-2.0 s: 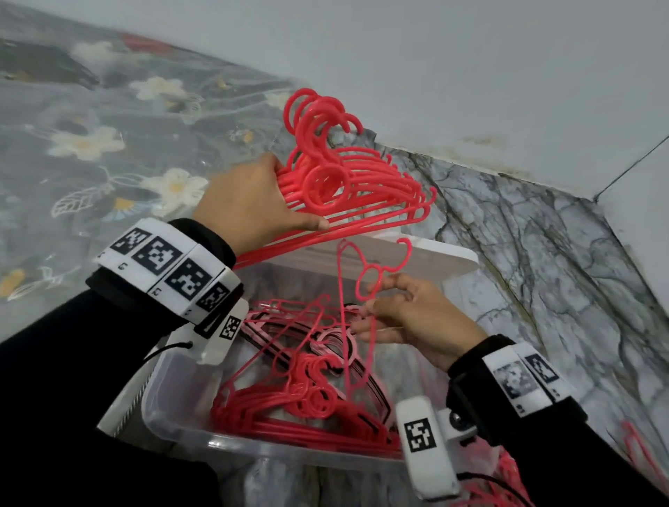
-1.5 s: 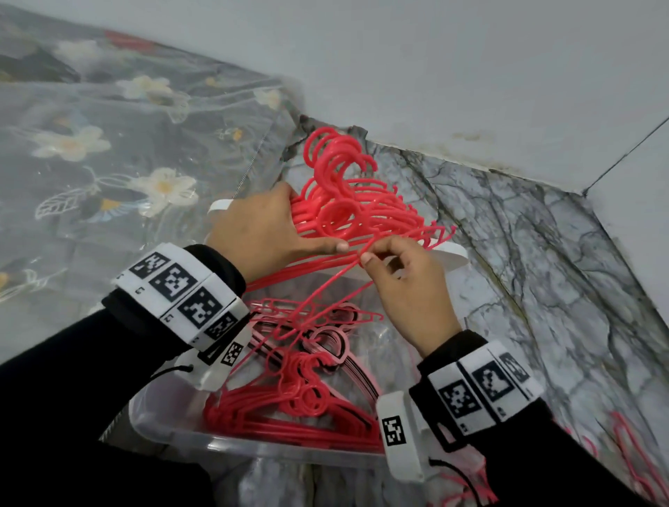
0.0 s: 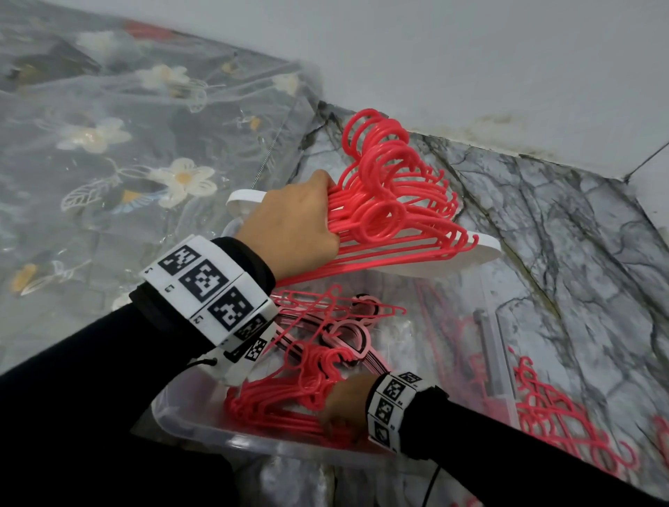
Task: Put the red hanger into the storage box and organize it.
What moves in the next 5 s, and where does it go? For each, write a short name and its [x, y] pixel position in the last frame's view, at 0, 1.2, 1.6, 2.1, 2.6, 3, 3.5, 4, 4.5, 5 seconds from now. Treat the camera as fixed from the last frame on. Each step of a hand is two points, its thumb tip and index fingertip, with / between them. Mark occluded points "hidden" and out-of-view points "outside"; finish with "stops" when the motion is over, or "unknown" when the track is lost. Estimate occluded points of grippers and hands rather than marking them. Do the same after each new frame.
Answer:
stack of red hangers: [378, 214] [368, 199] [353, 194] [373, 221] [388, 244] [393, 245] [391, 260] [384, 264] [379, 257] [382, 244]
red plastic hanger: hidden [356, 382] [356, 367] [406, 303] hidden hidden hidden hidden hidden hidden
left hand: [333, 224]/[331, 200] [322, 213]/[320, 185] [317, 208]/[302, 179] [382, 263]/[327, 210] [374, 268]/[348, 233] [373, 259]/[349, 235] [373, 274]/[355, 252] [367, 275]/[357, 247] [343, 252]/[345, 236] [348, 249]/[355, 227]
right hand: [354, 431]/[344, 430] [370, 335]/[358, 320] [376, 306]/[365, 284] [411, 238]/[415, 223] [401, 208]/[408, 181] [426, 273]/[434, 202] [422, 257]/[401, 228] [417, 255]/[400, 205] [430, 246]/[411, 217] [432, 248]/[409, 207]

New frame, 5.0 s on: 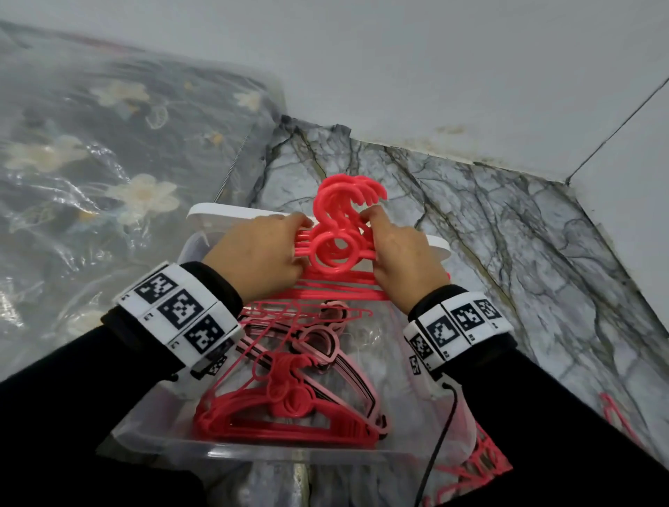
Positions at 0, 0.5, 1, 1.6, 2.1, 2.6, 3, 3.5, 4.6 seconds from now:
stack of red hangers: [337, 249] [277, 225] [306, 229] [312, 234] [312, 227] [312, 229] [303, 227] [301, 224] [338, 270]
red plastic hanger: [243, 352] [243, 352] [244, 354] [244, 349] [277, 374] [285, 391] hidden hidden hidden
thin red hanger: hidden [300, 312] [300, 312] [300, 312] [300, 312] [300, 312] [289, 311] [290, 301] [355, 289]
left hand: [304, 255]/[310, 234] [225, 216]/[225, 216] [258, 223]/[256, 225] [257, 222]/[259, 222] [255, 216]/[258, 215] [260, 221]/[260, 218] [258, 219]/[255, 221] [255, 216]/[253, 213] [319, 280]/[306, 251]
right hand: [382, 250]/[360, 213] [406, 293]/[414, 259] [295, 333]/[291, 332] [275, 321]/[266, 316] [336, 369]/[328, 369] [330, 373]/[321, 369] [320, 326]/[320, 310] [327, 288]/[323, 277] [400, 271]/[394, 263]

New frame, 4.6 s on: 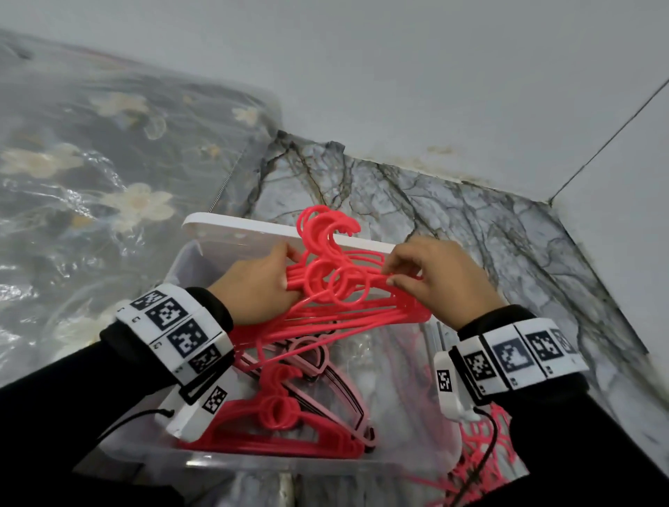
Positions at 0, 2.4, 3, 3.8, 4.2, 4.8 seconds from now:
stack of red hangers: [329, 280] [343, 343] [351, 343] [353, 343] [353, 348] [348, 346]
left hand: [311, 289]/[299, 261] [311, 296]/[301, 285] [324, 297]/[332, 312] [318, 290]/[313, 302] [303, 291]/[303, 296] [319, 311]/[312, 320]

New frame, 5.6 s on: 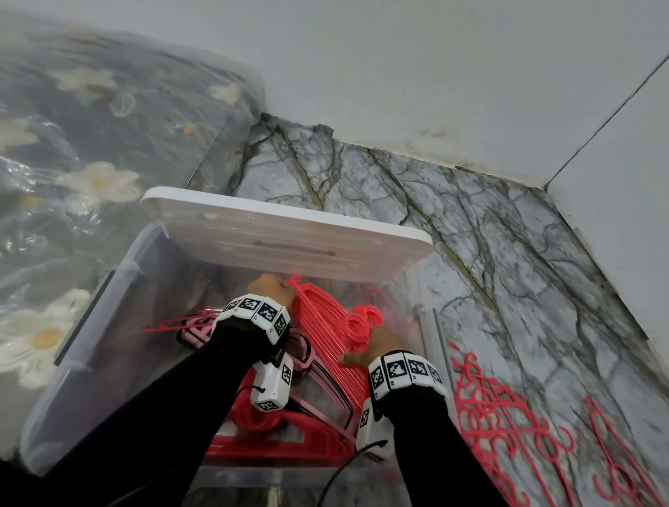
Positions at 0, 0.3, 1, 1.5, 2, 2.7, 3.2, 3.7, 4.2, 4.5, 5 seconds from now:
thin red hanger: [188, 323] [188, 323] [188, 323] [188, 323] [188, 323] [188, 323] [257, 318] [237, 320] [237, 306] [303, 323] [356, 329]
left hand: [297, 286]/[294, 295] [293, 279]/[295, 290] [322, 280]/[316, 311] [334, 290]/[348, 318] [288, 274]/[282, 287] [328, 278]/[312, 274] [246, 308]/[235, 301] [206, 310]/[200, 304] [216, 273]/[223, 271] [279, 278]/[285, 286] [311, 274]/[319, 267]
right hand: [334, 362]/[350, 353] [341, 375]/[354, 353] [352, 362]/[365, 344] [350, 361]/[356, 351] [340, 373]/[362, 349] [339, 352]/[360, 342] [338, 350]/[354, 347] [339, 351]/[356, 345] [332, 309]/[338, 295] [338, 313]/[334, 299] [373, 318]/[372, 319]

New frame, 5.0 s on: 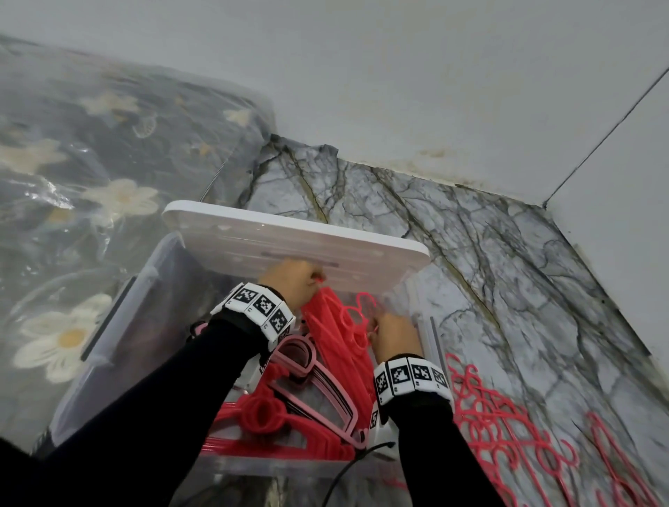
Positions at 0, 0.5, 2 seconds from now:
left hand: [315, 283]/[322, 277] [296, 291]/[294, 275] [322, 315]/[313, 285]
right hand: [374, 326]/[373, 327] [369, 336]/[371, 327] [344, 368]/[362, 353]

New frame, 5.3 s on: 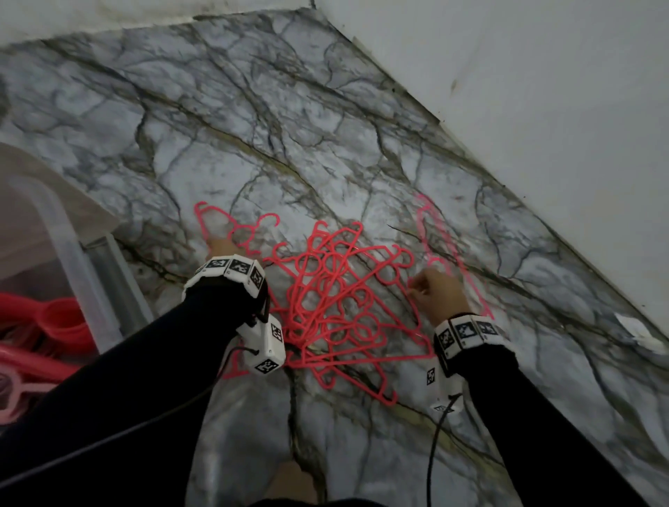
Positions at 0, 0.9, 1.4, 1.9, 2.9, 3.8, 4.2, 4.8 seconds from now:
tangled pile of red hangers: [334, 308] [339, 305] [343, 312] [339, 311] [340, 303] [323, 280] [325, 226] hidden
left hand: [247, 255]/[221, 245] [311, 283]/[248, 270] [315, 289]/[276, 282] [317, 302]/[272, 296] [330, 301]/[324, 299] [313, 282]/[297, 275] [316, 230]/[299, 218] unknown
right hand: [409, 293]/[412, 288] [378, 345]/[411, 309] [362, 334]/[395, 303] [340, 316]/[388, 296] [341, 313]/[359, 291] [341, 344]/[369, 321] [346, 309]/[362, 292] outside

